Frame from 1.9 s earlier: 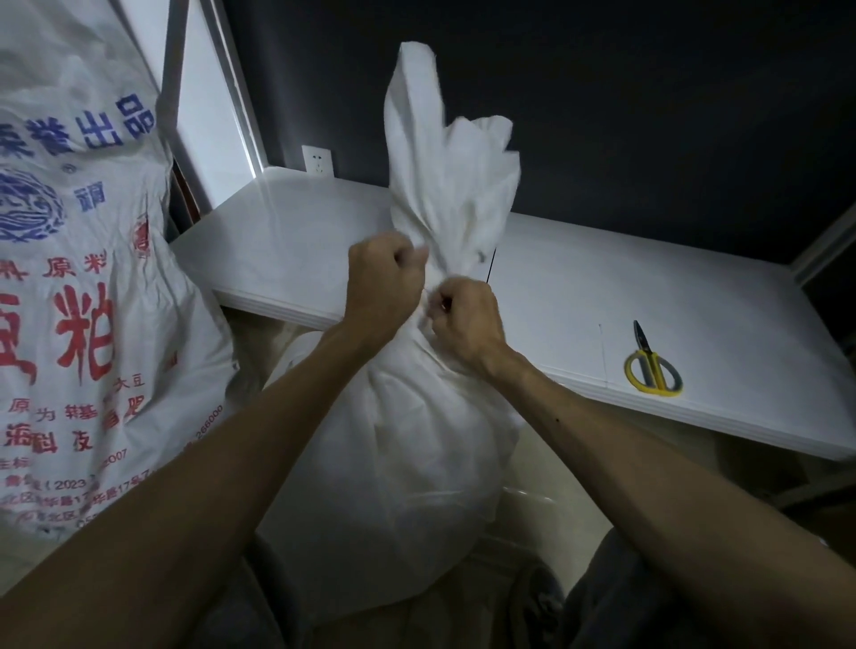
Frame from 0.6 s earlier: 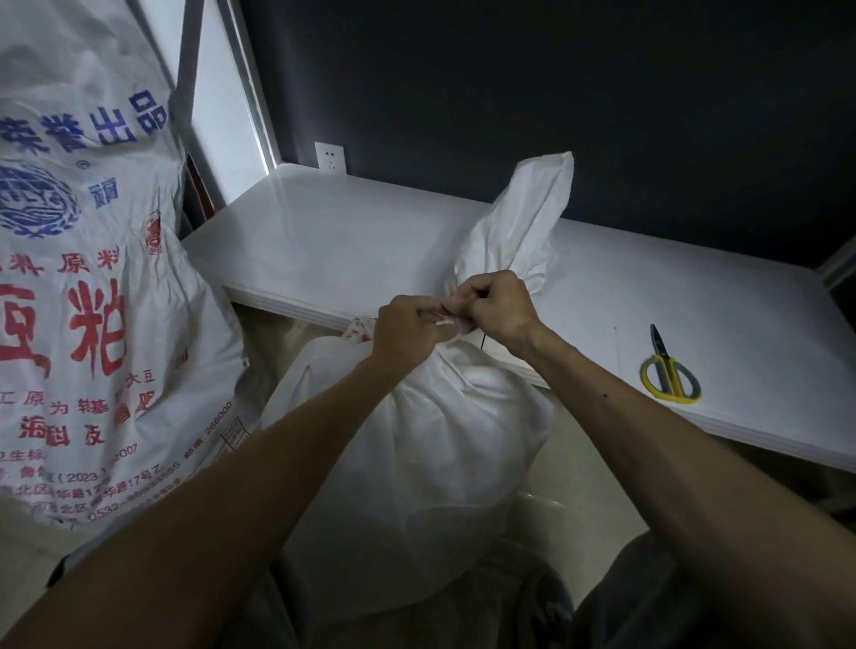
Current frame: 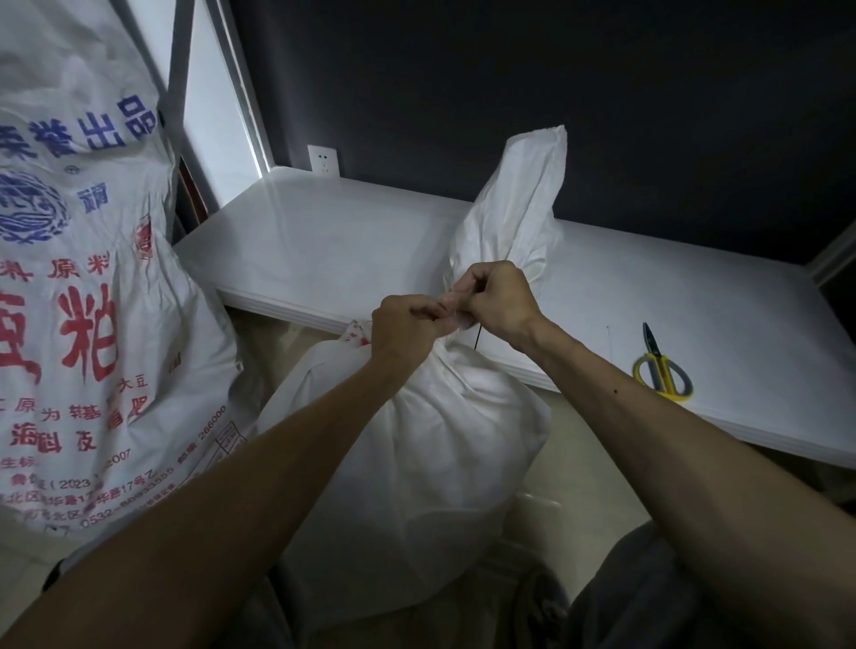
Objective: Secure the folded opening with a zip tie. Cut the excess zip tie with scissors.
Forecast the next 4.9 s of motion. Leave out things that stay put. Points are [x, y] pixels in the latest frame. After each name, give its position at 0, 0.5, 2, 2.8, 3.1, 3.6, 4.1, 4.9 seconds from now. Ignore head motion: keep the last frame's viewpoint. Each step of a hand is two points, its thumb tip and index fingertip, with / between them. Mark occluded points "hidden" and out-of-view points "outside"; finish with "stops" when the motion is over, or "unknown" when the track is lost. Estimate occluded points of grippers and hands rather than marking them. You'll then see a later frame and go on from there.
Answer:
white woven bag with tied neck: [415, 435] [422, 435] [420, 446] [443, 445] [464, 444] [476, 445] [464, 447] [451, 447]
yellow-handled scissors: [658, 364] [658, 364] [658, 364] [658, 364] [658, 364] [653, 361] [649, 358] [626, 276]
thin white zip tie: [452, 316] [455, 305] [463, 312] [499, 339] [517, 345] [522, 347] [500, 343] [494, 348]
left hand: [460, 320]/[449, 314] [467, 317]/[461, 309] [479, 341]/[441, 357] [499, 341]/[470, 359] [515, 341]/[496, 361] [520, 346]/[496, 362] [508, 341]/[477, 361] [498, 346]/[465, 359]
right hand: [444, 302]/[456, 301] [449, 290]/[463, 293] [469, 293]/[474, 292] [583, 309]/[575, 319] [624, 322]/[630, 341] unknown

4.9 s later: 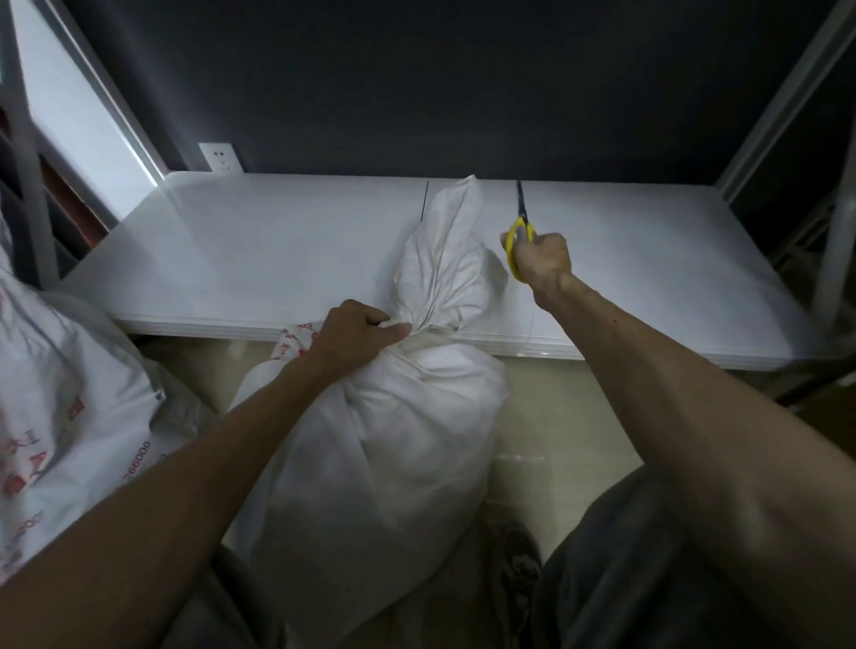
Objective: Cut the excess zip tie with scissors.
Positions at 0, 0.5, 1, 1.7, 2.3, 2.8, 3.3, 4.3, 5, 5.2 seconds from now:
white woven bag with tied neck: [377, 435] [322, 454] [309, 461] [316, 460] [324, 466] [327, 466] [330, 463] [354, 428] [367, 412] [372, 411]
yellow-handled scissors: [522, 227] [340, 306] [321, 323] [325, 330] [330, 325] [347, 327] [342, 310] [511, 285] [556, 293] [548, 302]
thin white zip tie: [405, 325] [324, 331] [310, 329] [316, 336] [331, 333] [338, 338] hidden hidden hidden hidden
left hand: [407, 323]/[379, 342] [337, 338]/[300, 356] [323, 349]/[313, 331] [342, 356]/[309, 340] [350, 362]/[320, 325] [353, 359]/[316, 323] [351, 351]/[310, 326] [372, 317]/[361, 315] [386, 311]/[375, 306] [390, 311]/[380, 307]
right hand: [515, 228]/[513, 244] [361, 320]/[399, 293] [355, 340]/[388, 302] [355, 342]/[389, 314] [363, 344]/[394, 320] [381, 348]/[408, 328] [376, 324]/[394, 307] [510, 290]/[524, 301] [557, 301]/[568, 309] [555, 311]/[563, 314]

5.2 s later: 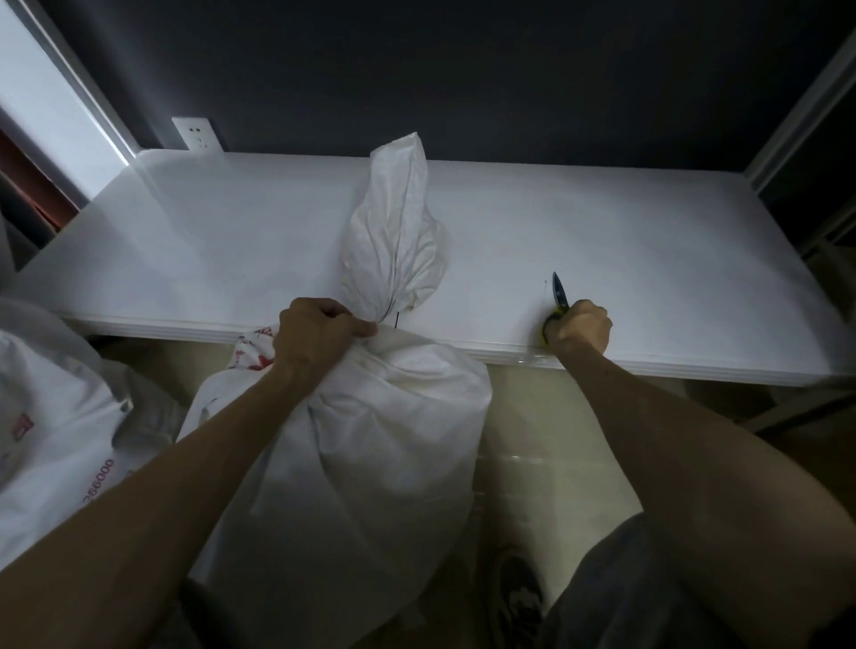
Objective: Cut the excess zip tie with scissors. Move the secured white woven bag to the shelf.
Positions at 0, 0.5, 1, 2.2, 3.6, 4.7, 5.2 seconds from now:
white woven bag with tied neck: [354, 442] [356, 450] [311, 462] [89, 498] outside [54, 218] [107, 202]
yellow-handled scissors: [559, 309] [579, 315] [562, 315] stops
left hand: [377, 323]/[364, 320] [377, 326]/[361, 323] [331, 335]/[318, 338] outside unknown
right hand: [565, 317]/[574, 320] [551, 300]/[560, 293] [372, 355]/[377, 354] [73, 237]/[101, 281] outside/[270, 326] [381, 251]/[385, 262] [372, 230]/[359, 247]

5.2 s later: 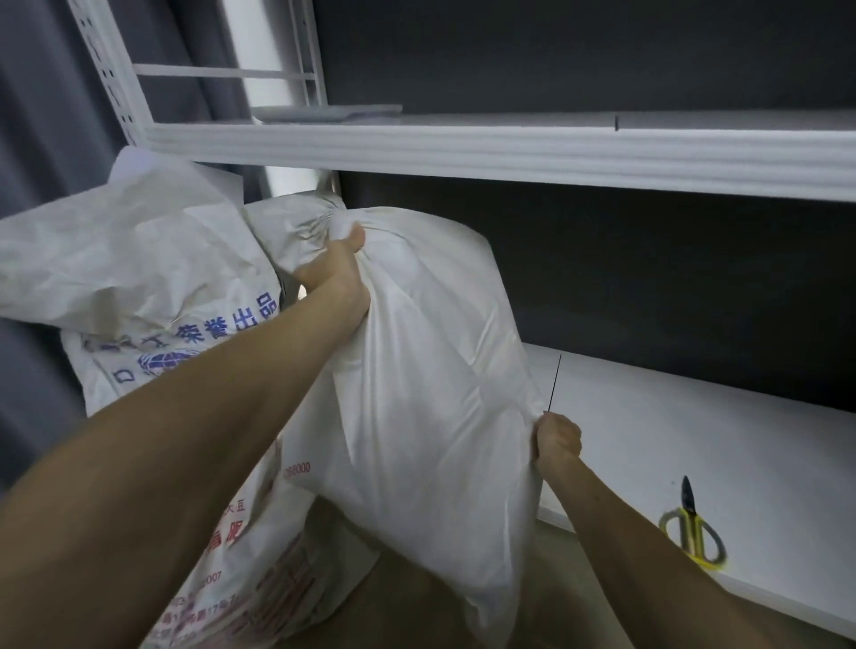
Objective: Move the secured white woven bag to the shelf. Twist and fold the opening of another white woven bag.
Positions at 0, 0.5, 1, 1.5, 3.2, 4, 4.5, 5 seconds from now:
white woven bag with tied neck: [417, 381] [423, 371] [420, 357] [406, 338] [344, 290] [315, 330] stops
white woven bag with red and blue print: [167, 355] [167, 355] [167, 355] [167, 355] [167, 355] [158, 404] [169, 392] [295, 439]
left hand: [369, 225]/[345, 256] [388, 227]/[371, 251] [403, 247]/[380, 237] [399, 261]/[385, 257] [328, 333]/[329, 335] [121, 417]/[98, 408] [140, 397]/[108, 399] [275, 408]/[270, 414]
right hand: [543, 417]/[532, 427] [427, 444]/[486, 376] [421, 422]/[472, 382] [425, 380]/[456, 344] [393, 334]/[396, 323] [252, 367]/[277, 355] [288, 359]/[289, 367] [418, 385]/[418, 384]

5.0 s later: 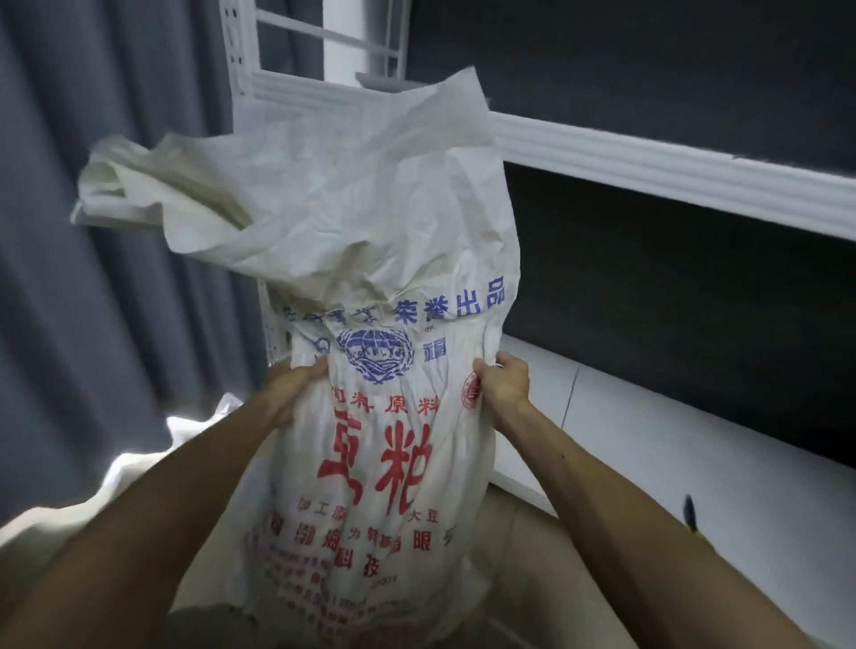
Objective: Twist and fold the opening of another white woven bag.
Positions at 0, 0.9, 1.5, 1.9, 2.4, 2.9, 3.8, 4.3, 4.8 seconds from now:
white woven bag with red and blue print: [381, 388] [577, 496] [557, 470] [555, 473] [561, 473] [569, 474] [570, 482] [571, 485] [592, 495]
left hand: [337, 362]/[324, 368] [469, 421]/[453, 418] [488, 396]/[453, 393] [485, 408]/[461, 401] [494, 404]/[465, 396] [501, 403]/[470, 395] [505, 408]/[475, 399] [506, 412]/[475, 404] [521, 413]/[484, 404]
right hand: [478, 364]/[476, 363] [661, 450]/[634, 438] [600, 429]/[605, 423] [583, 427]/[576, 427] [618, 422]/[610, 391] [604, 421]/[591, 412] [602, 410]/[578, 422] [588, 431]/[574, 430] [619, 427]/[627, 429]

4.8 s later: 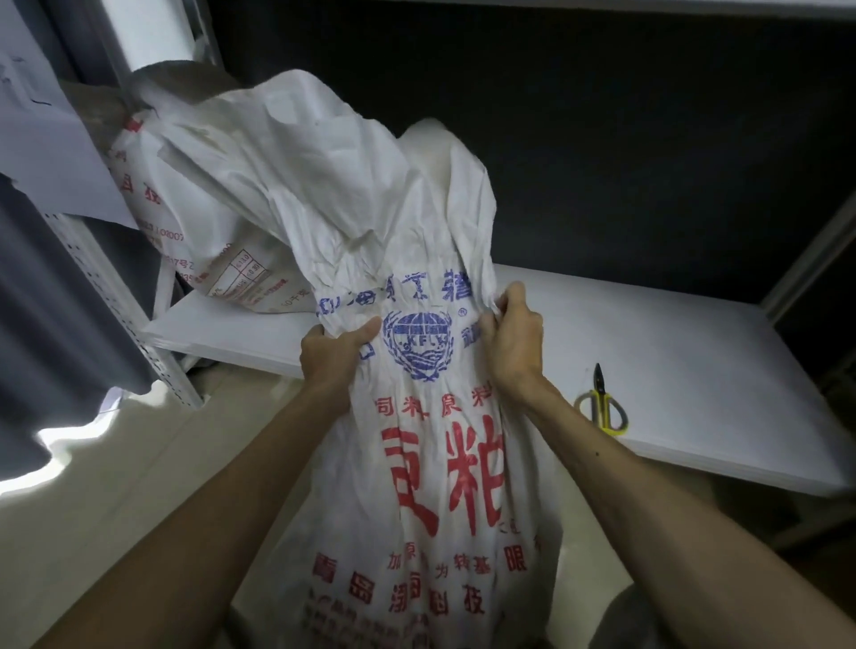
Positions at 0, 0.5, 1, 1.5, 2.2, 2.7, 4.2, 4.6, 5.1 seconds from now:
left hand: [385, 320]/[355, 322] [388, 321]/[360, 321] [386, 318]/[358, 320] [389, 319]/[360, 320] [383, 321]/[355, 322] [388, 318]/[355, 322] [402, 322]/[374, 322] stops
right hand: [493, 308]/[500, 308] [511, 321]/[502, 312] [478, 323]/[480, 317] [473, 313]/[484, 316] [468, 304]/[471, 307] [461, 289]/[458, 307] [460, 315]/[479, 309] [460, 311]/[442, 318] [442, 311]/[454, 323]

